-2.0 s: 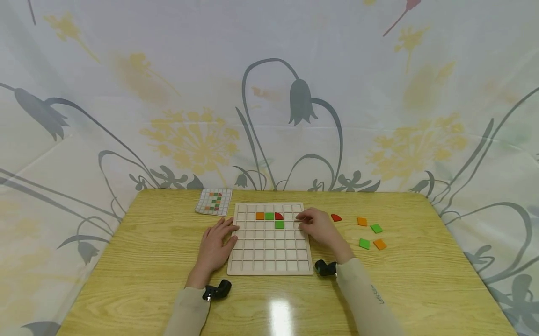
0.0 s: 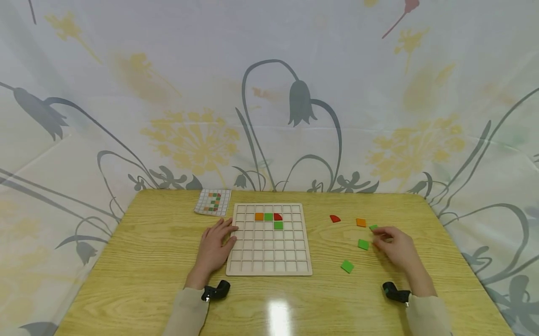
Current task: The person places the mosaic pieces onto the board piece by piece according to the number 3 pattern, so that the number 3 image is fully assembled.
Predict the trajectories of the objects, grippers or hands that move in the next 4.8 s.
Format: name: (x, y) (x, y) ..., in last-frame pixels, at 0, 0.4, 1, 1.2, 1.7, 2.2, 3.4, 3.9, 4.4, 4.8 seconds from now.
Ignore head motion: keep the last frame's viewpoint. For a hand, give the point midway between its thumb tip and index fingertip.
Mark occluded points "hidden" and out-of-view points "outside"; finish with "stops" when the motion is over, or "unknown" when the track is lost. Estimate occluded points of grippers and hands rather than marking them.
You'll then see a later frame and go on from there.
orange square tile: (379, 245) (379, 245) (380, 246) (380, 247) (380, 247) (379, 248) (373, 243) (362, 239) (339, 235) (316, 234)
right hand: (374, 235) (375, 240) (375, 244) (377, 246) (378, 247) (376, 247) (370, 243) (360, 239) (337, 235) (316, 235)

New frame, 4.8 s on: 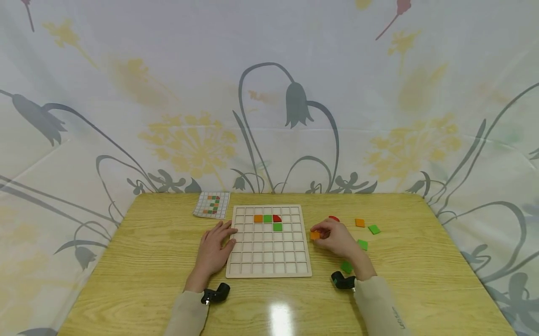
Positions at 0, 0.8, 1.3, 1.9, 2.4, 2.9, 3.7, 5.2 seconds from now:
orange square tile: (315, 235) (293, 236) (285, 238) (280, 237) stops
right hand: (315, 236) (294, 238) (285, 238) (281, 238) (279, 237) (279, 237) (290, 229) (364, 237)

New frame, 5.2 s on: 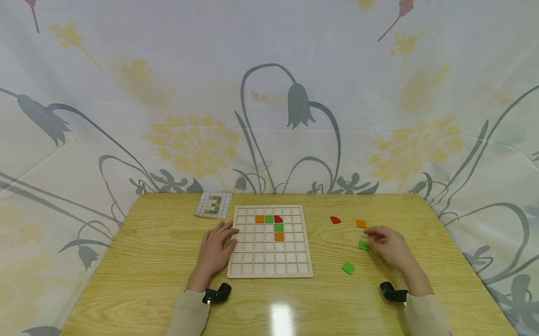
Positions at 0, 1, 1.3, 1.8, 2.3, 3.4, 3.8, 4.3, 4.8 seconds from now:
green square tile: (364, 245) (364, 245) (364, 245) (363, 246) (363, 245) (351, 241) (338, 237) (316, 234) (298, 235)
right hand: (366, 237) (366, 242) (365, 243) (362, 246) (362, 245) (349, 239) (338, 236) (316, 234) (299, 235)

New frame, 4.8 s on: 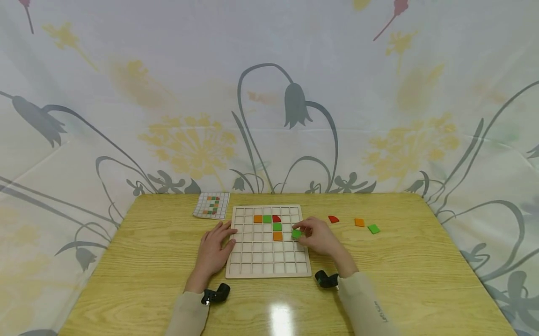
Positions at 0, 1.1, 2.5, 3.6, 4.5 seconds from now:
green square tile: (296, 234) (270, 236) stops
right hand: (297, 234) (272, 236) (271, 236) (270, 235) (283, 227)

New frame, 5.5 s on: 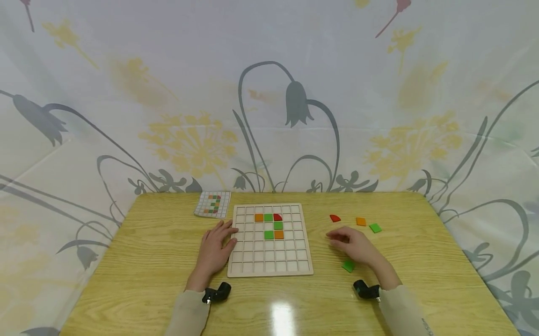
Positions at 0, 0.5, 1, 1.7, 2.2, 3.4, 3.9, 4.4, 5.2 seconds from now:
green square tile: (349, 266) (349, 266) (347, 265) (343, 264) (342, 265) (341, 259) (338, 253) (326, 249) (301, 243)
right hand: (330, 238) (340, 256) (345, 259) (345, 260) (342, 261) (339, 259) (336, 252) (325, 250) (302, 243)

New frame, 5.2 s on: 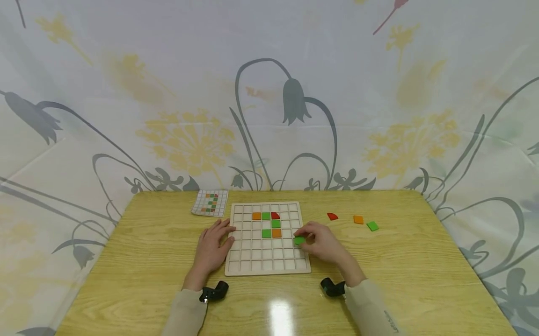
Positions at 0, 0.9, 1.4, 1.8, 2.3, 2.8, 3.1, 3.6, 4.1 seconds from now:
green square tile: (299, 242) (279, 244) stops
right hand: (300, 241) (280, 244) (279, 244) (278, 243) (277, 244) (278, 244) (278, 243) (280, 241) (286, 232)

